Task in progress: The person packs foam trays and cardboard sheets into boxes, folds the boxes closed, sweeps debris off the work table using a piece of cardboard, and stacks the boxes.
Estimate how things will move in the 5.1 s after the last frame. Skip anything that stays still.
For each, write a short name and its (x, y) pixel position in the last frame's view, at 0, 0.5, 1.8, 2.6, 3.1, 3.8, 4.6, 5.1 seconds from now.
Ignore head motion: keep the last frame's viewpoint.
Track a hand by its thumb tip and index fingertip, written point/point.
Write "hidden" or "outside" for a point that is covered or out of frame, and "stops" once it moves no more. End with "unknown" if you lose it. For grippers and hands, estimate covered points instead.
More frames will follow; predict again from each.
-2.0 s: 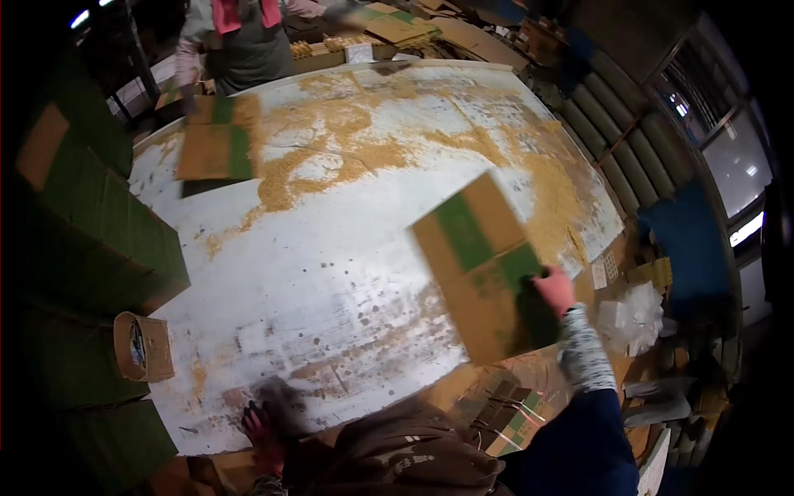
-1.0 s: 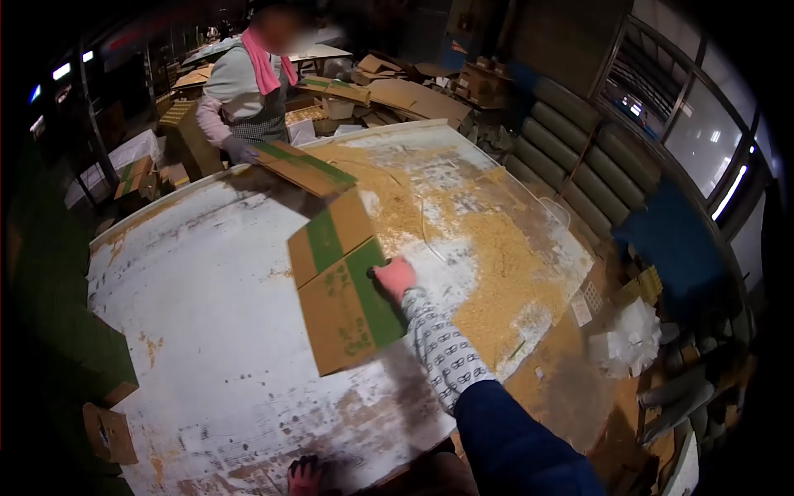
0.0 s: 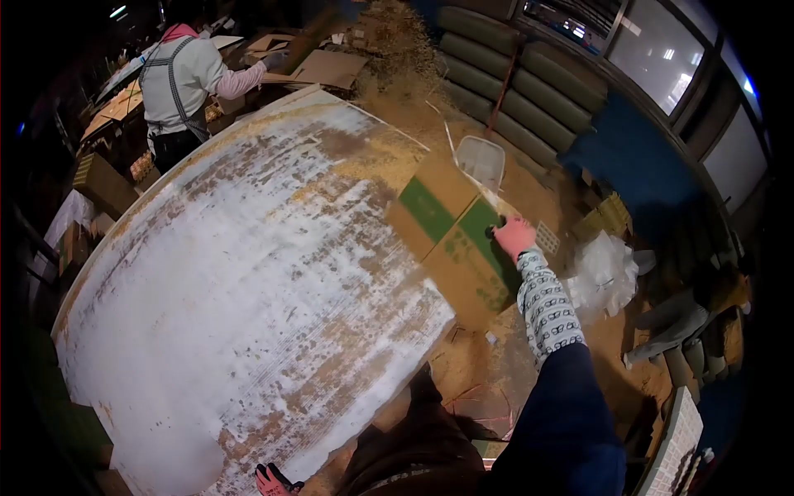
flattened green and brown cardboard box: (457, 238) (334, 228) (323, 118) (149, 236) (140, 234) (346, 89) hidden hidden
left hand: (296, 485)/(266, 465) (412, 365)/(366, 347) (340, 237)/(318, 231) (343, 243)/(328, 237) (352, 255)/(338, 246) (351, 246)/(340, 240) (350, 242)/(338, 237) unknown
right hand: (488, 230)/(499, 222) (349, 204)/(356, 198) (343, 109)/(337, 101) (161, 219)/(159, 216) (151, 210)/(151, 201) (352, 76)/(356, 69) (395, 67)/(401, 66) unknown

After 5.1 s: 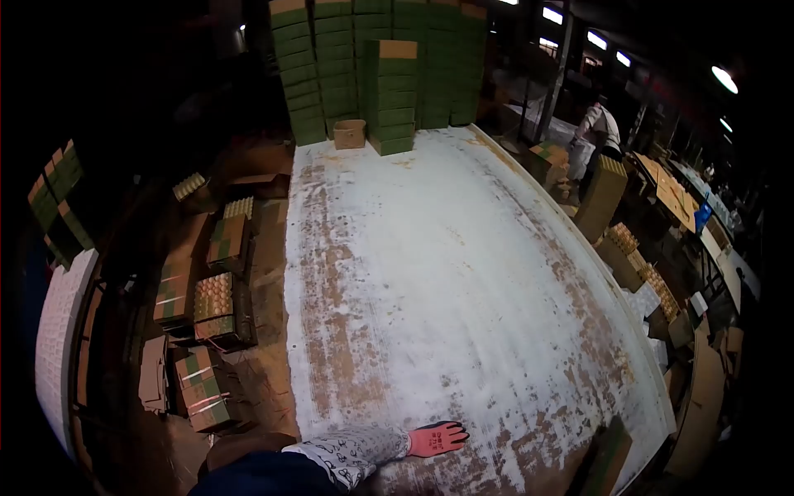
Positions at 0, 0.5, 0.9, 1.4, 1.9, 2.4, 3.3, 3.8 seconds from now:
flattened green and brown cardboard box: hidden outside (318, 351) (329, 306) (321, 210) (426, 190) (331, 128) (249, 151)

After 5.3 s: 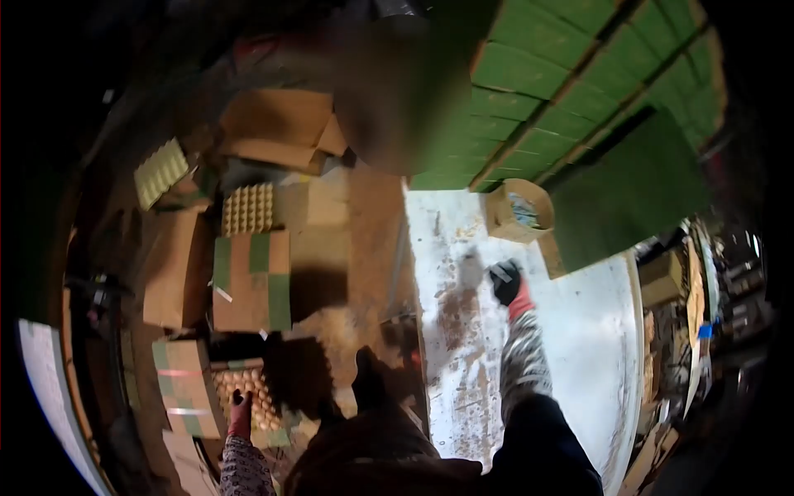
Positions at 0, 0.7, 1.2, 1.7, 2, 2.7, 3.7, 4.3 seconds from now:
small rounded cardboard container: (519, 210) (433, 245) (250, 264) (228, 264) (228, 264) (228, 264) hidden hidden
left hand: (247, 392)/(241, 388) (267, 397)/(269, 401) (272, 382)/(275, 380) (255, 416)/(261, 418) (244, 387)/(249, 390) (264, 346)/(268, 346) (532, 212)/(532, 204) (547, 190)/(548, 185)
right hand: (507, 265)/(497, 262) (442, 289)/(439, 280) (270, 292)/(275, 289) (304, 279)/(306, 282) (272, 288)/(279, 294) (229, 173)/(219, 136) (653, 292)/(673, 282) (618, 254)/(618, 251)

